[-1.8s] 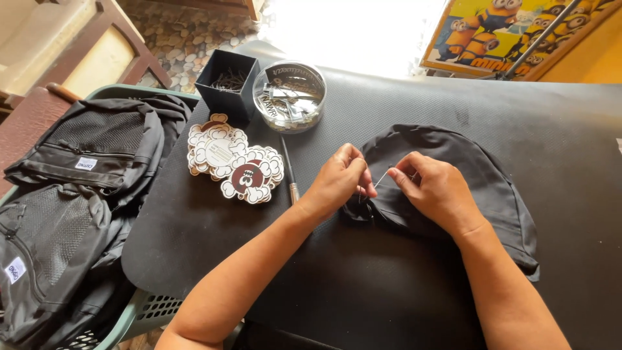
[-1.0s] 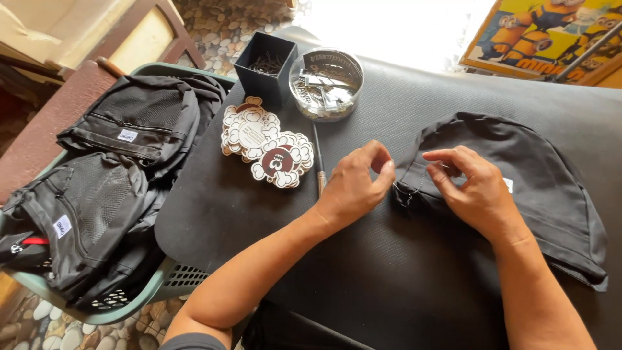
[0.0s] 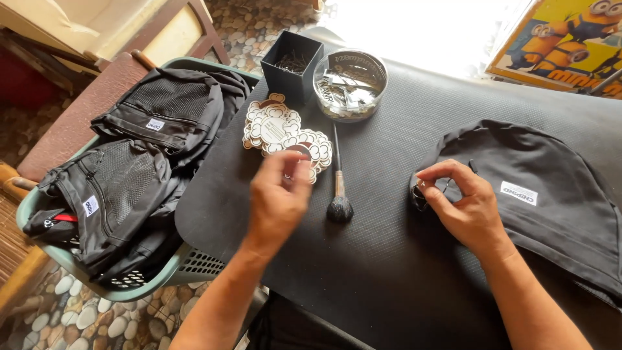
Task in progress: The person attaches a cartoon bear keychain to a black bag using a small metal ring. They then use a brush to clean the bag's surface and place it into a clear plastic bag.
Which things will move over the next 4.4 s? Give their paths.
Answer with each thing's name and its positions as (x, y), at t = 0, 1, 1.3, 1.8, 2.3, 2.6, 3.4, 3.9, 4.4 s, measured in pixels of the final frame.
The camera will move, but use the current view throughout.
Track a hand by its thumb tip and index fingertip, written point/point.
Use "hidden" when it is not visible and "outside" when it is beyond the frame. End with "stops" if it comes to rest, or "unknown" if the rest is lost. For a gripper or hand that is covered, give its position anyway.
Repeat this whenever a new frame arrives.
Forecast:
skull-and-crossbones cartoon tag: (299, 156) (287, 145) (400, 129) (423, 149) (427, 149) (424, 149) stops
left hand: (309, 164)/(304, 160) (267, 146)/(266, 154) (379, 138)/(371, 141) (399, 159)/(396, 164) stops
right hand: (421, 184)/(418, 177) (416, 182)/(415, 176) (424, 175)/(425, 167) (416, 178)/(424, 176) (414, 181)/(423, 174) (412, 181)/(420, 172) (413, 179)/(416, 164) stops

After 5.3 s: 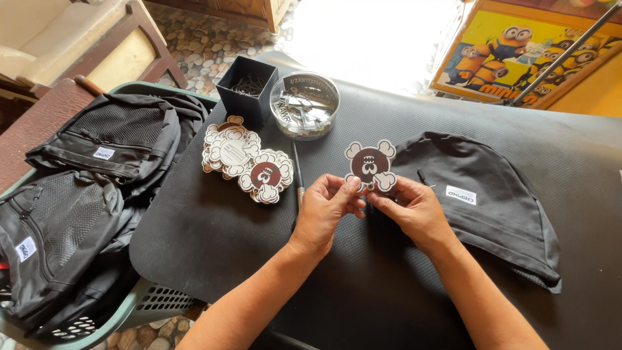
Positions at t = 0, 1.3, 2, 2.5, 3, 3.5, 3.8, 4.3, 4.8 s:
skull-and-crossbones cartoon tag: (369, 164) (375, 166) (376, 166) (378, 189) (383, 191) (398, 186) stops
thin black loop fastener cord: hidden hidden hidden (393, 206) (399, 197) (406, 182) (408, 178) (408, 174) (410, 169)
left hand: (358, 178)/(352, 186) (377, 189)/(376, 191) (378, 191)/(381, 190) (379, 181)/(382, 178) (388, 161)/(394, 158) (410, 163)/(414, 149) (407, 161)/(408, 152) (409, 159)/(408, 149) (412, 163)/(411, 153)
right hand: (364, 195)/(366, 184) (374, 185)/(373, 192) (383, 186)/(374, 192) (404, 198)/(405, 195) (414, 202)/(408, 201) (420, 184)/(417, 178) (421, 178)/(423, 168) (416, 175)/(418, 167) (419, 169)/(435, 144)

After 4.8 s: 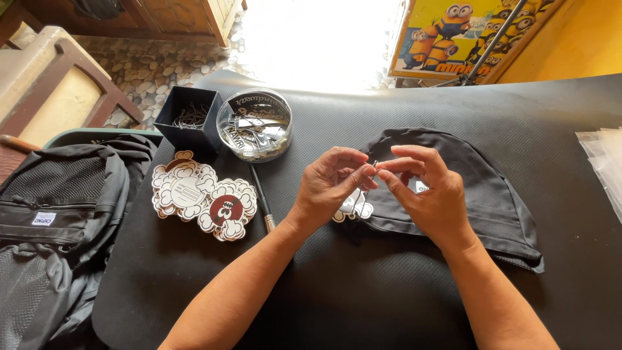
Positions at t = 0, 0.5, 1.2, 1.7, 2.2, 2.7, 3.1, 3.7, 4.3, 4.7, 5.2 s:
skull-and-crossbones cartoon tag: (353, 205) (353, 205) (353, 205) (353, 205) (353, 205) (353, 205) (353, 205) (362, 214) (359, 204) (354, 205) (354, 203)
thin black loop fastener cord: (370, 177) (372, 177) (374, 177) (377, 174) (378, 173) (376, 181) (375, 176) (373, 187) (367, 191) stops
left hand: (372, 171)/(369, 160) (372, 172)/(369, 162) (376, 180)/(374, 159) (374, 178)/(375, 169) (371, 177)/(372, 169) (371, 181)/(377, 175) (371, 187)/(370, 180) (373, 200)/(372, 194) (372, 199)/(367, 195) (370, 196)/(365, 196) (363, 195)/(360, 197)
right hand: (380, 175)/(390, 147) (378, 176)/(384, 146) (376, 178)/(376, 172) (385, 172)/(384, 163) (378, 175)/(375, 161) (384, 184)/(380, 188) (394, 175)/(386, 172) (390, 191)/(381, 178) (376, 203)/(364, 184) (369, 196)/(363, 186) (376, 193)/(378, 191)

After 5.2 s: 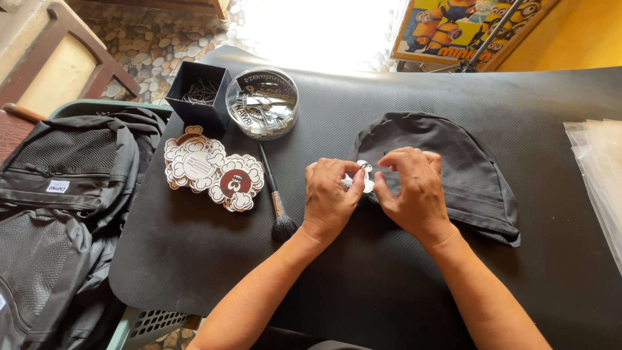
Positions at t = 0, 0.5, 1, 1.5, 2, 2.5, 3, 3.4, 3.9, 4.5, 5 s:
right hand: (375, 171)/(378, 169) (367, 175)/(364, 172) (368, 169)/(367, 165) (367, 170)/(365, 168) (370, 170)/(368, 169) (372, 172)/(371, 172) (369, 172)/(369, 173) (371, 172)/(371, 173) (369, 170)/(370, 170) (364, 178)/(364, 174) (363, 179)/(365, 176)

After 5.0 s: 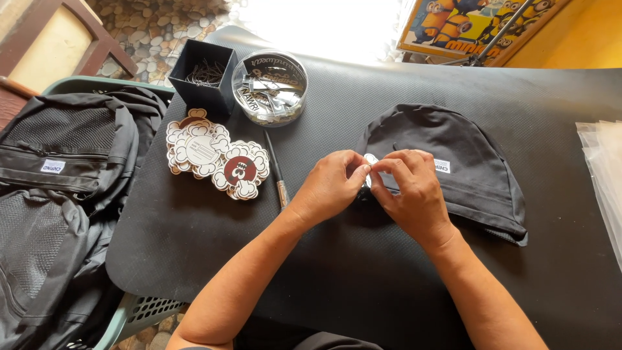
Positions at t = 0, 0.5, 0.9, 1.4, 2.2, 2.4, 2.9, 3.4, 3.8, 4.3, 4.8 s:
thin black loop fastener cord: (370, 168) (377, 168) (378, 169) (381, 167) (384, 170) (384, 170) (386, 171) (388, 170) (390, 167) (391, 164) (386, 162)
left hand: (368, 166)/(368, 167) (373, 169)/(374, 165) (373, 175)/(375, 168) (373, 169)/(377, 165) (372, 167)/(374, 166) (368, 172)/(372, 175) (379, 173)/(376, 169) (381, 169)/(383, 165) (382, 165)/(388, 165) (386, 161)/(394, 153) (381, 168)/(377, 166)
right hand: (373, 171)/(376, 168) (380, 166)/(385, 169) (383, 169)/(386, 171) (383, 166)/(388, 165) (385, 169)/(394, 166) (387, 173)/(397, 171) (388, 171)/(396, 168) (391, 173)/(398, 169) (393, 172)/(400, 169) (394, 168)/(399, 165) (392, 167)/(399, 165)

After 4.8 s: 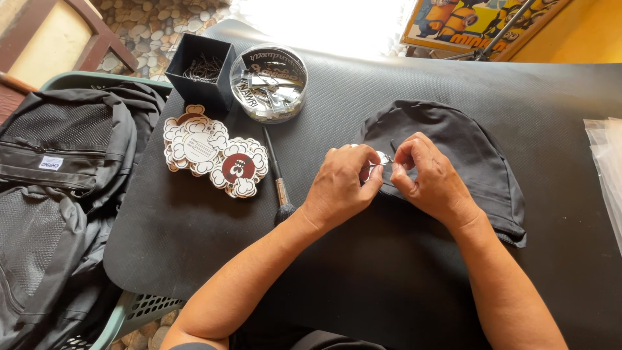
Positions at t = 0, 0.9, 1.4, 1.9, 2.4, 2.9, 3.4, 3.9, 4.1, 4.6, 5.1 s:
skull-and-crossbones cartoon tag: (373, 162) (373, 170) (363, 176) (365, 175) (369, 175) (367, 177) (363, 177) (364, 175) (370, 168) (373, 160) (365, 164)
thin black loop fastener cord: (388, 160) (392, 161) (385, 160) (383, 161) (384, 158) (384, 161) (378, 157) (367, 155) (366, 152) (364, 162) (351, 175)
left hand: (382, 166)/(378, 164) (388, 167)/(389, 162) (388, 167)/(382, 164) (384, 169)/(382, 164) (384, 169)/(378, 170) (379, 174)/(378, 175) (378, 169)/(371, 170) (369, 164)/(363, 160) (368, 160)/(362, 157) (368, 160)/(360, 160) (356, 163)/(347, 158)
right hand: (394, 165)/(400, 163) (395, 165)/(401, 163) (390, 161)/(385, 151) (383, 165)/(384, 158) (389, 157)/(386, 162) (387, 160)/(389, 161) (380, 195)/(374, 149) (378, 181)/(372, 163) (384, 172)/(379, 162) (395, 157)/(387, 150) (385, 168)/(385, 149)

